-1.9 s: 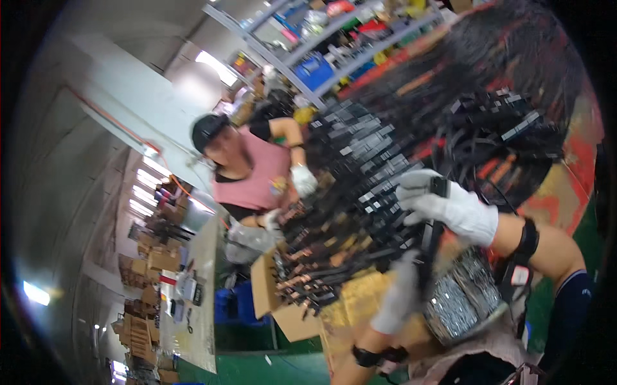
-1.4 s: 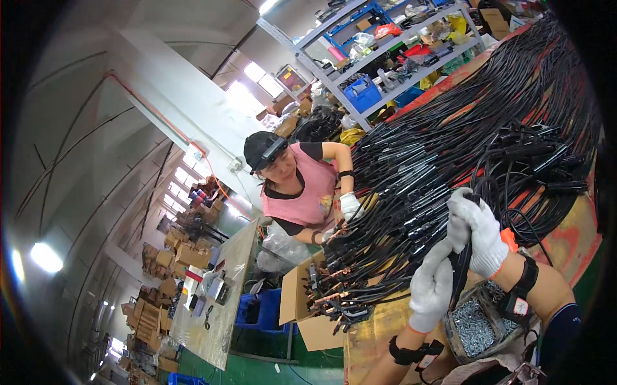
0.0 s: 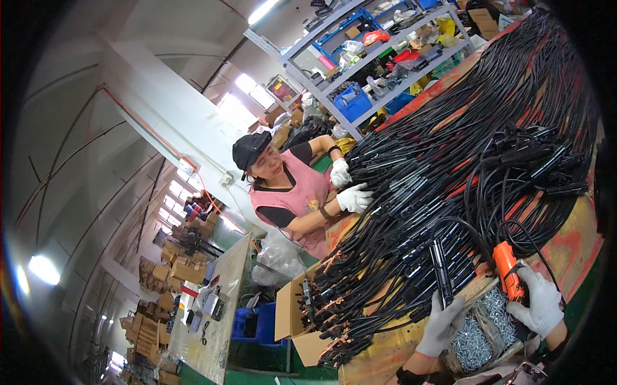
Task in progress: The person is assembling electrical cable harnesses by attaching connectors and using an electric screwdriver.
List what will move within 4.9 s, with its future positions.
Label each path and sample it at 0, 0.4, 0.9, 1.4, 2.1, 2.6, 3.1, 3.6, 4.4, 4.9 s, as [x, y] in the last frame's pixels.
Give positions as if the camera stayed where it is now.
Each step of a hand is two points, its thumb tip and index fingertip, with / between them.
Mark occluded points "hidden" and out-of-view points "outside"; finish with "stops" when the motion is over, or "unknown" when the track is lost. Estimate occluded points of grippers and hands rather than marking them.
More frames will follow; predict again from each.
orange electric screwdriver: [509, 274] [508, 272] [508, 272] [561, 252] [525, 262] [534, 274] [533, 283] [537, 275] [533, 247] [514, 304]
black electrode holder with cable: [442, 273] [443, 273] [442, 272] [447, 272] [444, 264] [444, 280] [459, 277] [460, 274] [461, 280] [464, 280]
left hand: [460, 299]/[452, 288] [462, 297]/[454, 286] [454, 306]/[450, 295] [463, 302]/[456, 283] [457, 297]/[452, 280] [456, 314]/[453, 294] [467, 305]/[468, 291] [469, 302]/[466, 294] [438, 294]/[469, 293] [443, 292]/[471, 288]
right hand: [511, 310]/[524, 272] [508, 303]/[524, 261] [507, 298]/[522, 260] [569, 243]/[560, 211] [511, 272]/[512, 267] [513, 288]/[522, 251] [512, 295]/[521, 265] [520, 287]/[528, 256] [527, 241]/[526, 231] [476, 304]/[494, 272]

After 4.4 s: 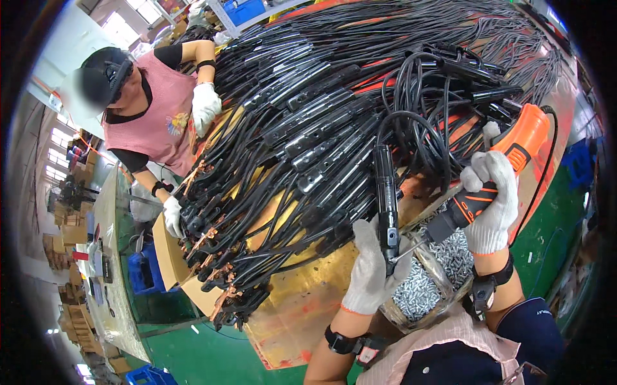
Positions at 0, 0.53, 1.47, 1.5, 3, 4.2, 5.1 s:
orange electric screwdriver: [498, 173] [524, 254] [526, 226] [532, 221] [539, 176] [531, 180] [533, 183]
left hand: [357, 222]/[397, 220] [363, 219]/[396, 213] [383, 223]/[399, 230] [385, 224]/[400, 230] [405, 246]/[392, 219] [404, 254]/[386, 223] [403, 256]/[384, 218]
right hand: [494, 163]/[489, 150] [463, 251]/[479, 198] [499, 219]/[494, 183] [514, 218]/[512, 177] [535, 179]/[526, 158] [515, 177]/[520, 148] [522, 186]/[518, 164]

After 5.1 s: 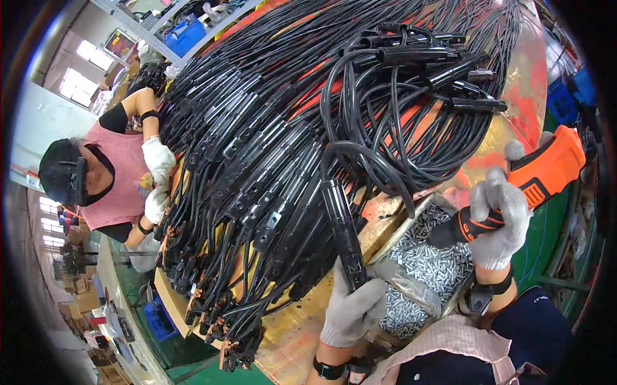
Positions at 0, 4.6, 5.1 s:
black electrode holder with cable: [344, 236] [361, 226] [355, 226]
left hand: [379, 286]/[355, 246] [390, 269]/[363, 239] [384, 268]/[361, 238]

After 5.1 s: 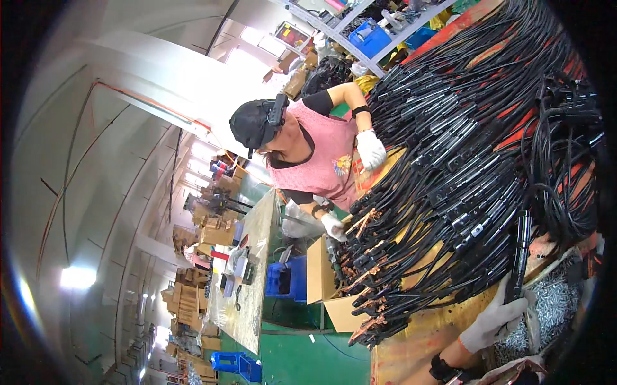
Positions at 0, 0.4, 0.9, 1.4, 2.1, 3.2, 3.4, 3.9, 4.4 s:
left hand: [524, 298]/[517, 271] [522, 295]/[518, 271] [520, 293]/[522, 277] [529, 285]/[527, 276] [526, 285]/[525, 275] [523, 292]/[524, 277] stops

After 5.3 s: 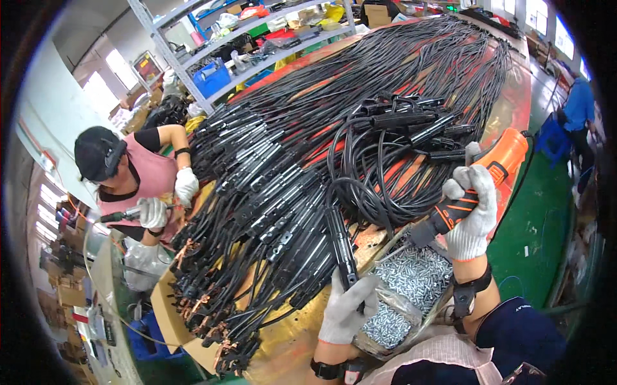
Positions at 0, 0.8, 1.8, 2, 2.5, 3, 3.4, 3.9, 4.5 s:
orange electric screwdriver: [477, 188] [436, 206] [359, 250] [378, 262] [569, 207] [570, 206] [515, 180] [399, 250] [384, 258]
black electrode holder with cable: [341, 248] [347, 246] [352, 244] [349, 243] [276, 220] [415, 113] hidden hidden hidden
copper ground clamp with black grips: hidden hidden hidden hidden hidden hidden hidden [234, 372] [224, 359]
left hand: [370, 281]/[359, 264] [376, 279]/[360, 264] [378, 276]/[362, 258] [373, 275]/[359, 259] [289, 246]/[299, 236] [402, 165]/[409, 133] [363, 168]/[348, 145] [314, 319]/[298, 299] [261, 363]/[254, 357]
right hand: [478, 170]/[473, 148] [448, 198]/[443, 195] [372, 246]/[378, 212] [370, 250]/[365, 220] [563, 211]/[581, 187] [553, 209]/[566, 196] [491, 202]/[499, 168] [404, 277]/[397, 225] [396, 247]/[383, 198]

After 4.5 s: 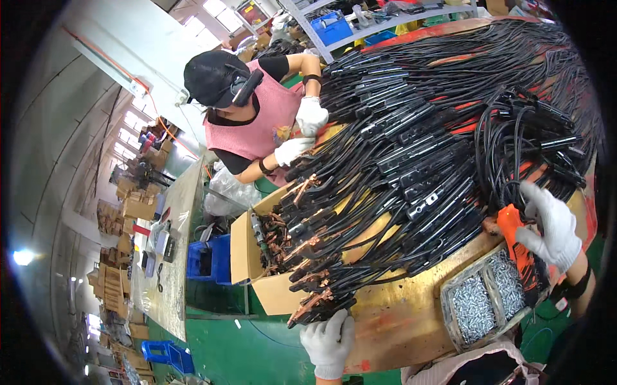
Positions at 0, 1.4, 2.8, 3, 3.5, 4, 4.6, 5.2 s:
black electrode holder with cable: [445, 245] [445, 245] [409, 295] [420, 281] [468, 243] [518, 269] [512, 259] [497, 247]
copper ground clamp with black grips: [314, 310] [322, 337] [357, 325] stops
left hand: [345, 322]/[341, 314] [367, 331]/[353, 316] [345, 318]/[338, 302] [362, 308]/[356, 292] [408, 258]/[435, 251] [489, 235]/[479, 199] [480, 231]/[473, 197] [466, 235]/[465, 211]
right hand: [522, 242]/[529, 190] [478, 230]/[472, 218] [429, 267]/[422, 254] [450, 249]/[448, 234] [501, 255]/[508, 221] [519, 156]/[522, 169] [504, 156]/[510, 165] [485, 152]/[486, 152]

